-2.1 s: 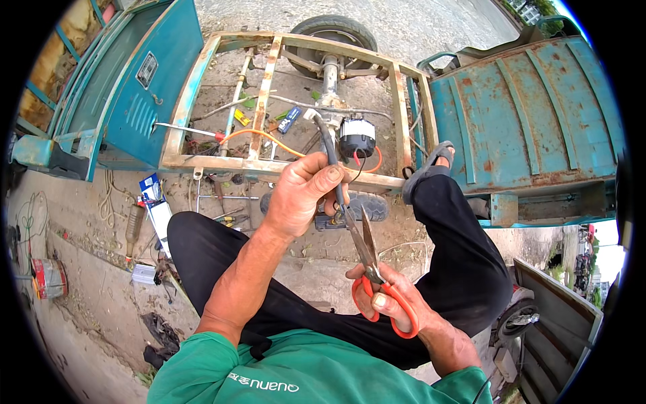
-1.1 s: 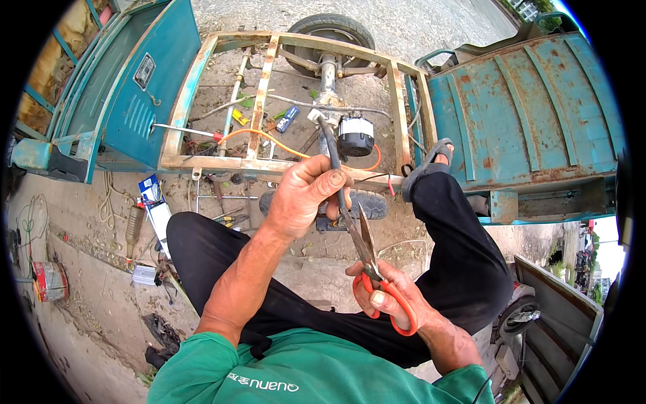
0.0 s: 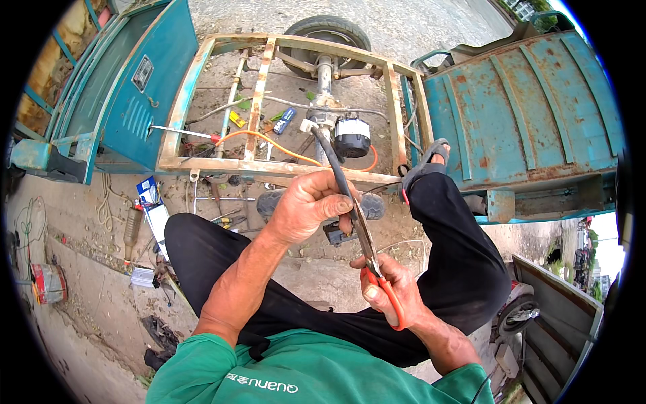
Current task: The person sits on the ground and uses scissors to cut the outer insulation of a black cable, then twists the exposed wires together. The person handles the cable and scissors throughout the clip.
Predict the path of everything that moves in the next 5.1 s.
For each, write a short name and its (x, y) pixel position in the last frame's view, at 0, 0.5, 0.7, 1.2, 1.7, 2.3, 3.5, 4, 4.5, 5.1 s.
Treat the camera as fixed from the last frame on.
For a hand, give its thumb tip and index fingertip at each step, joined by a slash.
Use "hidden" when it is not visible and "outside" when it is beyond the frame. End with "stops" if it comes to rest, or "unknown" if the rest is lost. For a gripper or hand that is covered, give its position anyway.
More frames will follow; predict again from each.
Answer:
orange-handled scissors: (374, 269) (375, 268) (377, 267) (377, 265) (380, 264) (383, 263) (389, 254) (390, 254) (432, 230) (424, 219)
black insulation sleeve: (336, 169) (336, 173) (341, 173) (345, 177) (350, 183) (355, 192) (370, 214) (373, 218) (392, 283) (384, 256)
small black module with wires and white plug: (340, 219) (340, 224) (342, 229) (343, 232) (345, 236) (347, 240) (356, 254) (357, 258) (381, 296) (380, 280)
left hand: (347, 202)/(354, 196) (350, 211)/(355, 205) (353, 217)/(360, 212) (356, 224)/(362, 217) (359, 228)/(364, 222) (357, 233)/(366, 228) (365, 252)/(365, 249) (364, 257)/(368, 253) (370, 305)/(366, 296) (370, 290)/(362, 280)
right hand: (362, 290)/(356, 265) (359, 290)/(357, 268) (360, 290)/(358, 263) (363, 287)/(359, 267) (366, 283)/(360, 262) (369, 281)/(363, 262) (375, 276)/(389, 254) (373, 273)/(394, 253) (416, 249)/(415, 231) (396, 243)/(413, 215)

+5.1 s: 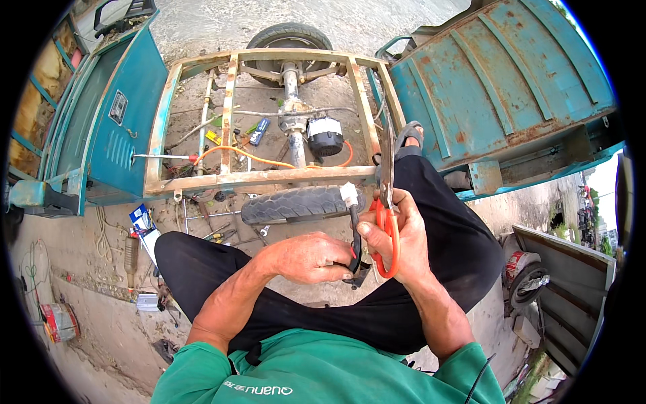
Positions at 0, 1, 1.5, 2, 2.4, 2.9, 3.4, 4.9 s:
orange-handled scissors: (388, 199) (388, 197) (382, 204) (350, 253) (349, 251) (354, 249) (355, 247) (297, 222)
black insulation sleeve: (356, 243) (352, 245) (342, 221) (312, 200) (313, 200) (323, 205) (323, 203) (153, 205)
small black module with wires and white plug: (356, 268) (354, 266) (344, 234) (318, 204) (321, 204) (336, 221) (337, 220) (270, 270)
left hand: (347, 279)/(339, 269) (355, 242)/(352, 254) (347, 228)/(342, 220) (313, 199)/(309, 190) (317, 199)/(312, 191) (328, 209)/(325, 198) (324, 208)/(325, 197) (142, 208)/(147, 203)
right hand: (361, 227)/(378, 197) (364, 224)/(376, 196) (359, 229)/(379, 197) (344, 280)/(339, 248) (343, 279)/(339, 248) (339, 275)/(343, 244) (338, 275)/(344, 246) (283, 275)/(280, 225)

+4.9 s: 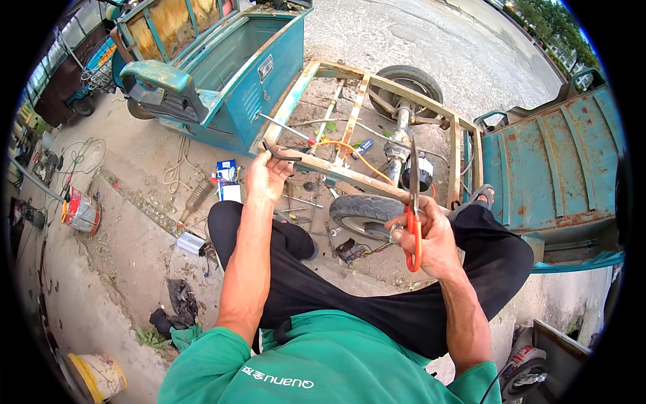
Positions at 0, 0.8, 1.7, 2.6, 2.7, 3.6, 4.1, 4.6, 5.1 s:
orange-handled scissors: (414, 205) (342, 272) (334, 273) (343, 263) stops
black insulation sleeve: (278, 156) (275, 146) (282, 152) (280, 156) (282, 157) (320, 118) (319, 117) (318, 115) (320, 123)
small black module with wires and white plug: (353, 250) (334, 251) stops
orange cable with black wires and white connector: (336, 142) (336, 142) (336, 142) (321, 134) (323, 131) (350, 124) (350, 123) (347, 126) (353, 128)
left hand: (266, 153)/(273, 151) (260, 146)/(265, 140) (267, 149)/(271, 145) (268, 156)/(272, 151) (270, 156)/(275, 151) (317, 114)/(321, 111) (312, 116)/(318, 108) (321, 114)/(324, 112) (320, 113)/(325, 118)
right hand: (396, 235)/(403, 202) (336, 277)/(341, 266) (336, 278)/(336, 269) (325, 139)/(330, 136) (326, 135)/(331, 133) (337, 126)/(341, 117) (335, 124)/(338, 117) (338, 131)/(339, 127) (339, 129)/(341, 124)

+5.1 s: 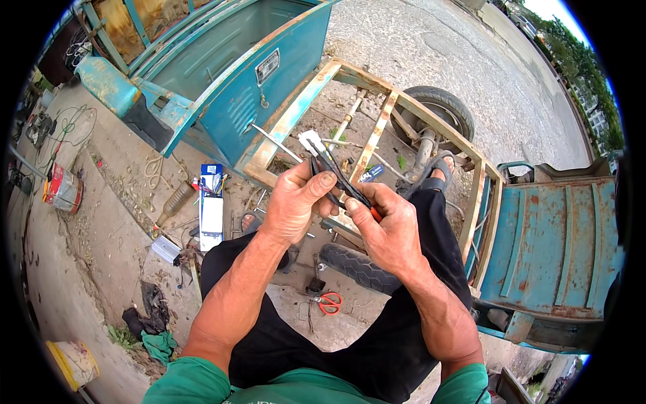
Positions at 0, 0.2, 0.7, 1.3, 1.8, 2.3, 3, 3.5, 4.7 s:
black insulation sleeve: (325, 187) (324, 189) (322, 203) (322, 203) (327, 210) (328, 198) (322, 215) (328, 265) (330, 197)
orange cable with black wires and white connector: (373, 211) (372, 212) (373, 215) (370, 218) (365, 224) (370, 223) (384, 208) (397, 207) (371, 222)
left hand: (329, 174)/(334, 178) (325, 171)/(332, 175) (318, 177)/(322, 182) (316, 174)/(321, 177) (321, 182)/(331, 176) (321, 176)/(332, 169) (340, 213)/(341, 202) (350, 234)/(350, 214) (325, 171)/(329, 159)
right hand: (352, 206)/(357, 193) (354, 203)/(356, 190) (373, 201)/(359, 184) (370, 209)/(356, 188) (359, 209)/(354, 194) (359, 207)/(361, 197) (378, 189)/(376, 176) (379, 196)/(363, 183) (350, 220)/(357, 216)

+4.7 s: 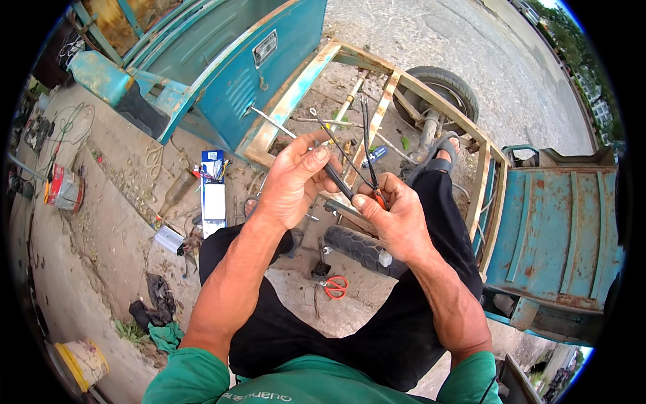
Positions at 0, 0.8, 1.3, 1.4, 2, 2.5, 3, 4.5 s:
black insulation sleeve: (334, 177) (339, 174) (337, 174) (336, 174) (339, 173) (345, 167) (343, 165) (337, 147)
orange cable with black wires and white connector: (380, 200) (377, 199) (379, 202) (377, 201) (376, 198) (381, 193) (380, 194) (372, 187)
left hand: (328, 149)/(332, 137) (338, 178)/(348, 153) (325, 169)/(342, 164) (326, 170)/(342, 165) (333, 176)/(344, 167) (346, 191)/(356, 184) (347, 190)/(355, 183) (347, 163)/(346, 165)
right hand: (355, 201)/(363, 196) (357, 201)/(357, 196) (353, 205)/(357, 198) (356, 202)/(357, 198) (357, 207)/(361, 199) (362, 199)/(367, 195) (360, 195)/(368, 190) (366, 190)/(374, 172)

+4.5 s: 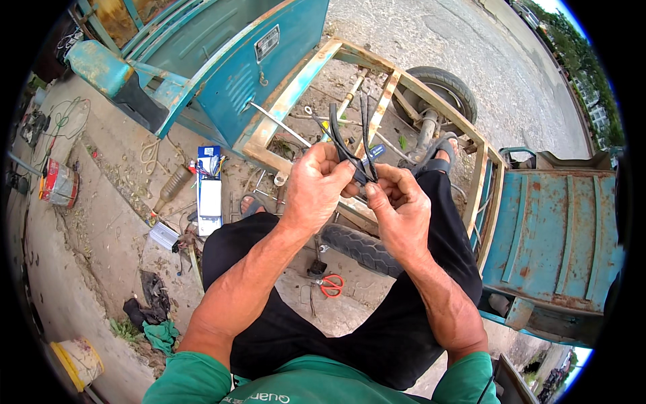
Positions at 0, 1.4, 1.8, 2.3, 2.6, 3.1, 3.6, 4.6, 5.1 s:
black insulation sleeve: (340, 144) (334, 150) (334, 152) (339, 151) (342, 152) (342, 155) (347, 154) (341, 152) (334, 156)
orange cable with black wires and white connector: (374, 186) (369, 197) (372, 197) (376, 198) (375, 199) (372, 202) (378, 198) stops
left hand: (350, 161)/(349, 163) (349, 162)/(350, 159) (349, 174)/(352, 160) (353, 177)/(359, 166) (347, 163)/(354, 156) (336, 154)/(346, 153) (339, 167)/(354, 149) (349, 171)/(353, 156) (356, 190)/(358, 168)
right hand: (369, 188)/(377, 171) (365, 201)/(378, 180) (369, 199)/(374, 184) (370, 200)/(373, 189) (371, 202)/(372, 190) (368, 209)/(370, 193) (375, 204)/(375, 191) (380, 208)/(381, 199) (381, 207)/(381, 198)

